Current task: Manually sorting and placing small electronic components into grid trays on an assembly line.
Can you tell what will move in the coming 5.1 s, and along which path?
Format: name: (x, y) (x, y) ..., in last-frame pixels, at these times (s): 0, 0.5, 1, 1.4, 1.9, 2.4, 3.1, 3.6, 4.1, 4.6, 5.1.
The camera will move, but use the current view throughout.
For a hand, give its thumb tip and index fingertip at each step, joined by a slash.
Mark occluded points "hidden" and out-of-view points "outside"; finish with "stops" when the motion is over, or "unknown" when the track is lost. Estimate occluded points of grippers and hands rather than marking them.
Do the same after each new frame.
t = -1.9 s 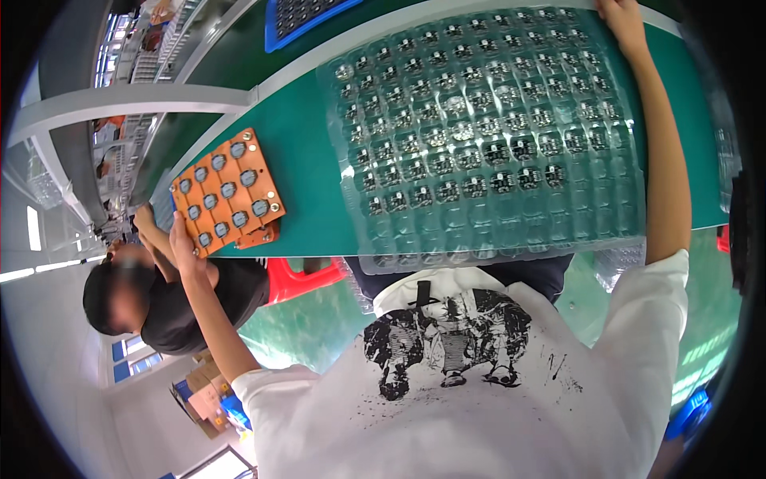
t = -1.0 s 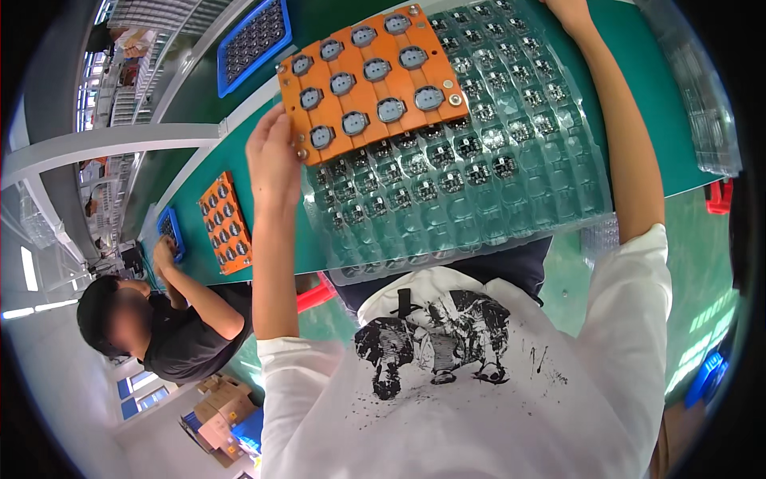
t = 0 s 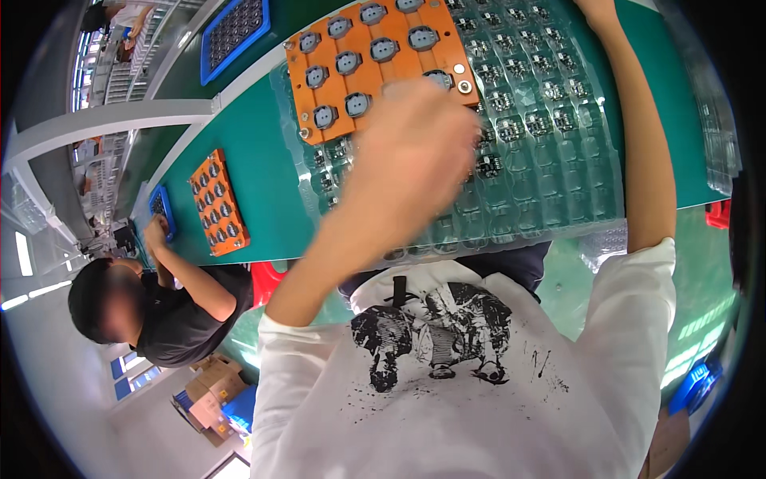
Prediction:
small black circuit board: (474, 110) (319, 114) (324, 115) stops
small black circuit board: (335, 204) (335, 204) (335, 204) (335, 204) (308, 147) (355, 103) stops
small black circuit board: (356, 198) (356, 198) (356, 198) (356, 198) (356, 198) (356, 198) (356, 198) (302, 106) (315, 76) stops
small black circuit board: (379, 192) (379, 192) (379, 192) (379, 192) (379, 192) (379, 192) (379, 192) (379, 192) (379, 192) (378, 194) (284, 56)
left hand: (447, 142)/(452, 133) (309, 125)/(309, 119) (315, 126)/(315, 120) (317, 218)/(312, 205) (306, 166)/(304, 160) (343, 119)/(345, 113) (333, 201)/(333, 187) (294, 121)/(293, 115) (306, 84)/(306, 79) (362, 212)/(360, 204) (276, 77)/(276, 69)

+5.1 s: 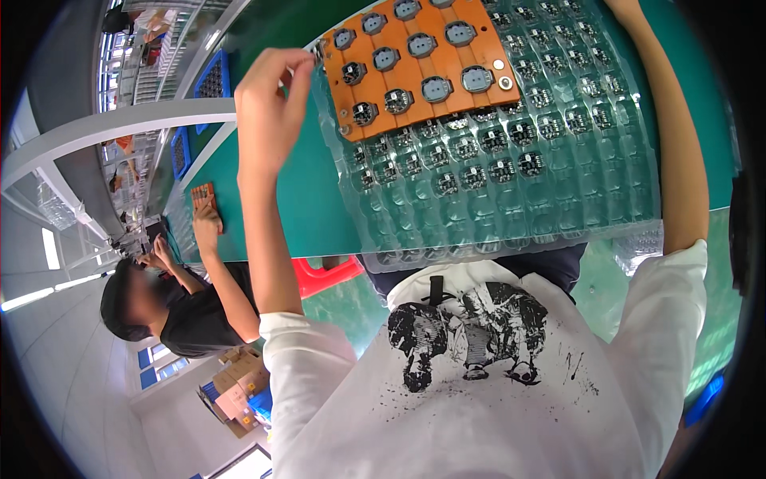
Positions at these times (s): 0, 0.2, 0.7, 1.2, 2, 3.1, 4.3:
small black circuit board: (317, 55) (341, 34) (339, 40) (347, 35) stops
small black circuit board: (446, 183) (446, 183) (446, 183) (453, 185) (366, 28) (379, 25) (375, 20)
small black circuit board: (473, 177) (473, 177) (473, 177) (473, 177) (473, 177) (473, 177) (436, 99)
left hand: (309, 75)/(309, 68) (324, 43)/(325, 38) (334, 44)/(333, 41) (442, 196)/(432, 188) (362, 30)/(360, 27) (360, 36)/(361, 34) (423, 107)/(422, 102)

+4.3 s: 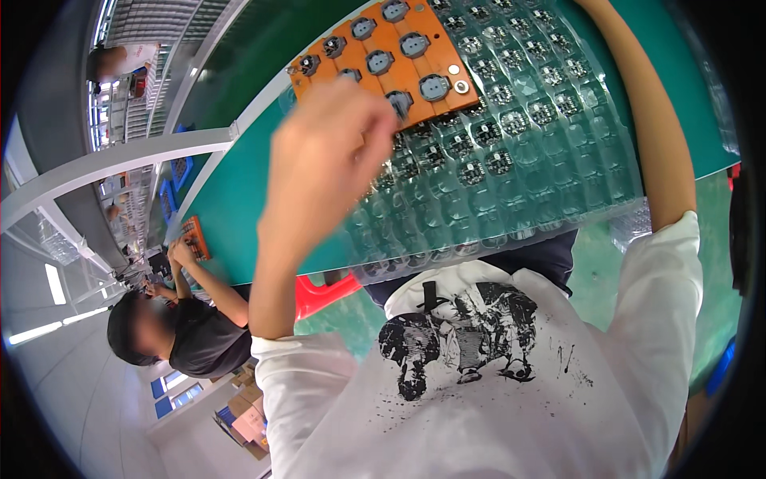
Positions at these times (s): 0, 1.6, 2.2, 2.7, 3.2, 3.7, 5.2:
small black circuit board: (394, 115) hidden (358, 31) stops
small black circuit board: (470, 172) (331, 75) hidden hidden hidden hidden hidden
small black circuit board: (498, 162) (498, 162) (498, 162) (395, 67) (371, 65) (389, 61) hidden
small black circuit board: (567, 103) (567, 103) (567, 103) (567, 103) (567, 103) (567, 103) (404, 13)
left hand: (385, 124)/(383, 119) (329, 86)/(327, 81) (423, 129)/(415, 109) (395, 85)/(390, 78) (367, 68)/(363, 69) (372, 69)/(367, 71) (402, 30)/(396, 25)

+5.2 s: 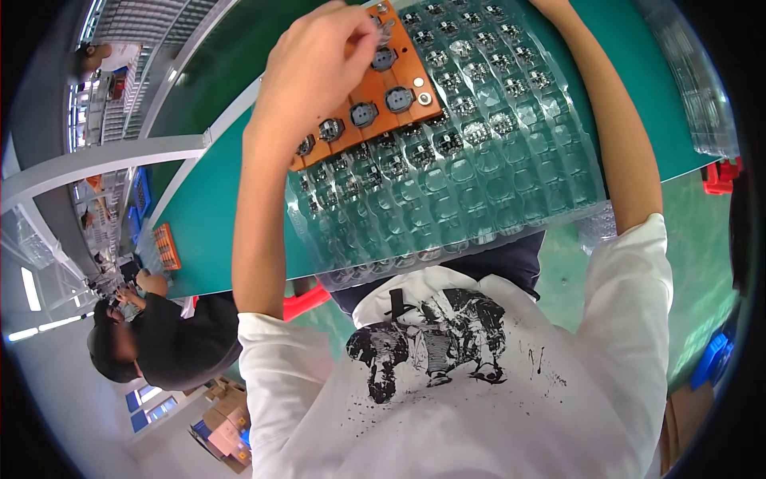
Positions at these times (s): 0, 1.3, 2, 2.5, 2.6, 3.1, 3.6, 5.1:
small black circuit board: (376, 24) (379, 59) stops
small black circuit board: (503, 123) hidden (368, 114) (359, 115) stops
small black circuit board: (448, 143) (448, 143) (448, 143) (427, 121) (422, 117) (401, 97) stops
small black circuit board: (475, 133) (475, 133) (475, 133) (475, 133) (475, 133) (475, 133) (475, 133) (367, 27)
left hand: (374, 41)/(368, 36) (491, 130)/(490, 121) (360, 127)/(349, 126) (447, 159)/(442, 149) (419, 134)/(413, 127) (399, 101)/(384, 101) (392, 104)/(382, 108) (354, 29)/(352, 29)

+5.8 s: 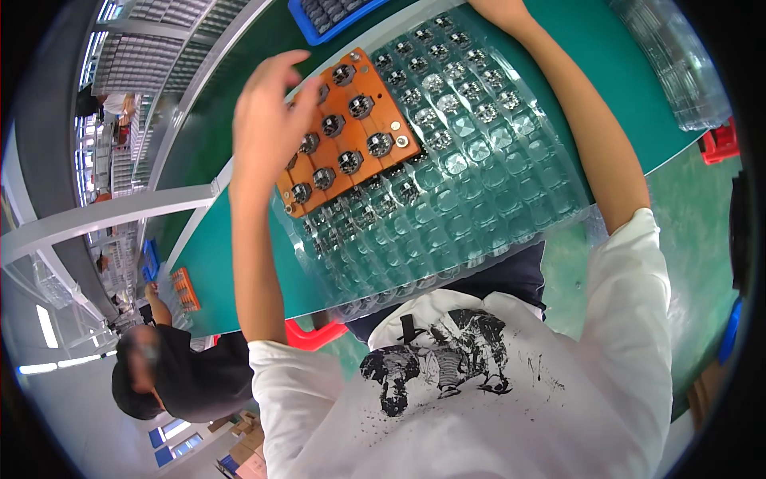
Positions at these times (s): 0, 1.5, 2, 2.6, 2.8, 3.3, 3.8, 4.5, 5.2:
orange twelve-slot fixture: (337, 134) (335, 132) (226, 108) (212, 115) (223, 103) (207, 127) (207, 127) (206, 138) (208, 139)
blue tray of gray parts: (335, 12) (335, 12) (335, 12) (335, 12) (335, 12) (287, 45) (267, 49) (237, 86) (237, 86)
left hand: (314, 85)/(301, 66) (264, 161)/(282, 149) (206, 145)/(212, 132) (197, 139)/(198, 132) (209, 109)/(214, 105) (259, 84)/(266, 86) (253, 72)/(262, 72) (241, 119)/(229, 116) (205, 152)/(201, 153)

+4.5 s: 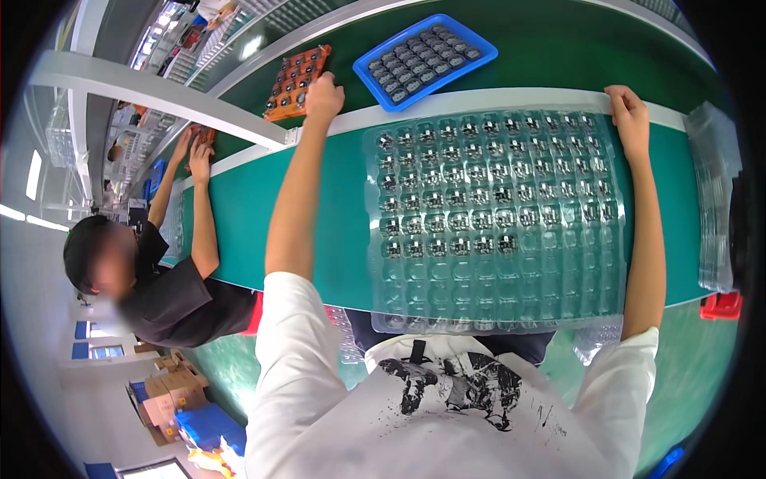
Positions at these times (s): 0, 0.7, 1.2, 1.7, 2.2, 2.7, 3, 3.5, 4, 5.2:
orange twelve-slot fixture: (297, 84) (289, 86) (279, 88) (278, 82) (273, 92) (273, 92) (273, 92) (270, 97) (265, 99) (243, 114)
left hand: (342, 86)/(331, 76) (286, 96)/(280, 95) (277, 101)/(270, 99) (319, 124)/(308, 119) (340, 217)/(347, 207) (383, 206)/(375, 216) (387, 126)/(386, 135) (406, 96)/(406, 105) (412, 93)/(411, 101) (401, 98)/(404, 104)
right hand: (612, 91)/(605, 91) (614, 91)/(606, 91) (614, 91)/(607, 88) (617, 97)/(609, 95) (619, 92)/(611, 93) (596, 52)/(594, 66) (367, 29)/(369, 30) (265, 89)/(259, 92) (265, 91)/(263, 95) (273, 71)/(261, 69)

